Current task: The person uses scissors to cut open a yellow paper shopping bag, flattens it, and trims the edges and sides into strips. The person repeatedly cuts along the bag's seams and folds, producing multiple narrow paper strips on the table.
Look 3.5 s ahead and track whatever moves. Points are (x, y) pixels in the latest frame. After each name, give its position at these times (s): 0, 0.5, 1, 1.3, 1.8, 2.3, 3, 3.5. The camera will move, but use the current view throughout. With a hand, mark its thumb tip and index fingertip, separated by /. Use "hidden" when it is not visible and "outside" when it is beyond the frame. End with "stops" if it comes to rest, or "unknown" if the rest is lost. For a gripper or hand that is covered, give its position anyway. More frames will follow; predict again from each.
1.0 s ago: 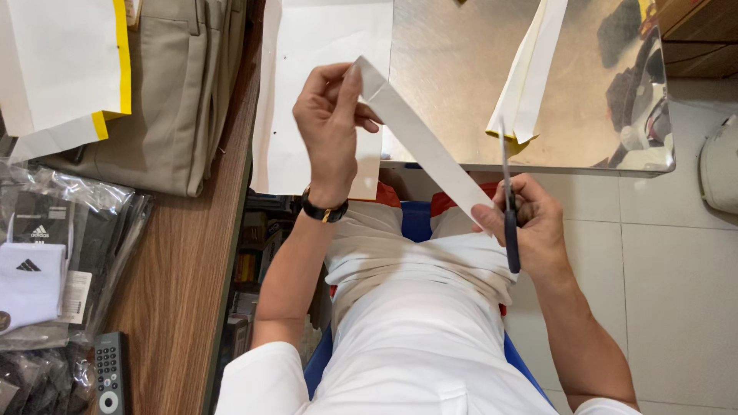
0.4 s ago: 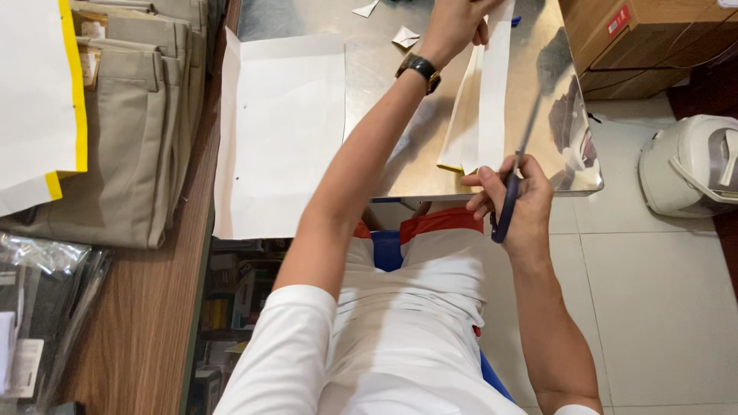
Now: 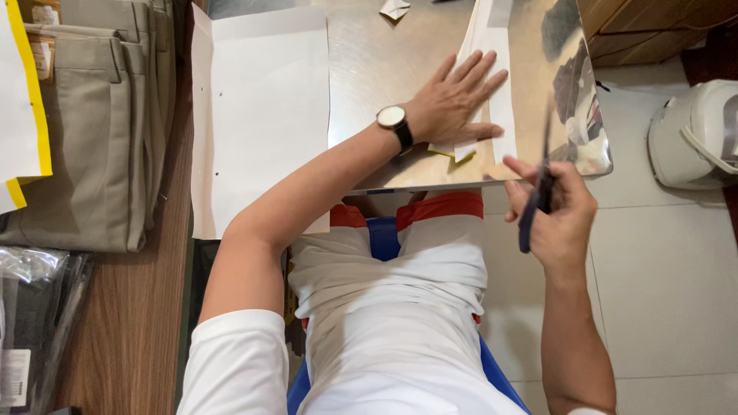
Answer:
dark-handled scissors: (541, 184) (487, 179) (540, 209) (426, 257) (417, 213) (418, 248) (443, 226) (473, 298)
narrow white paper strip: (500, 86) (430, 130) stops
large white paper bag panel with punched holes: (262, 121) (262, 121) (262, 121) (258, 139) (269, 180) (283, 196) (318, 168) (337, 173)
left hand: (498, 142)/(502, 73) (497, 160)/(504, 75) (286, 110)/(233, 85) (214, 184)/(202, 188) (233, 230)/(248, 210) (170, 101)/(194, 118) (401, 400)/(402, 361) (420, 248)/(427, 243)
right hand: (511, 183)/(528, 179) (477, 187)/(481, 179) (508, 229)/(517, 209) (420, 282)/(406, 256) (376, 236)/(395, 222) (387, 274)/(400, 262) (404, 243)/(421, 227) (454, 310)/(456, 281)

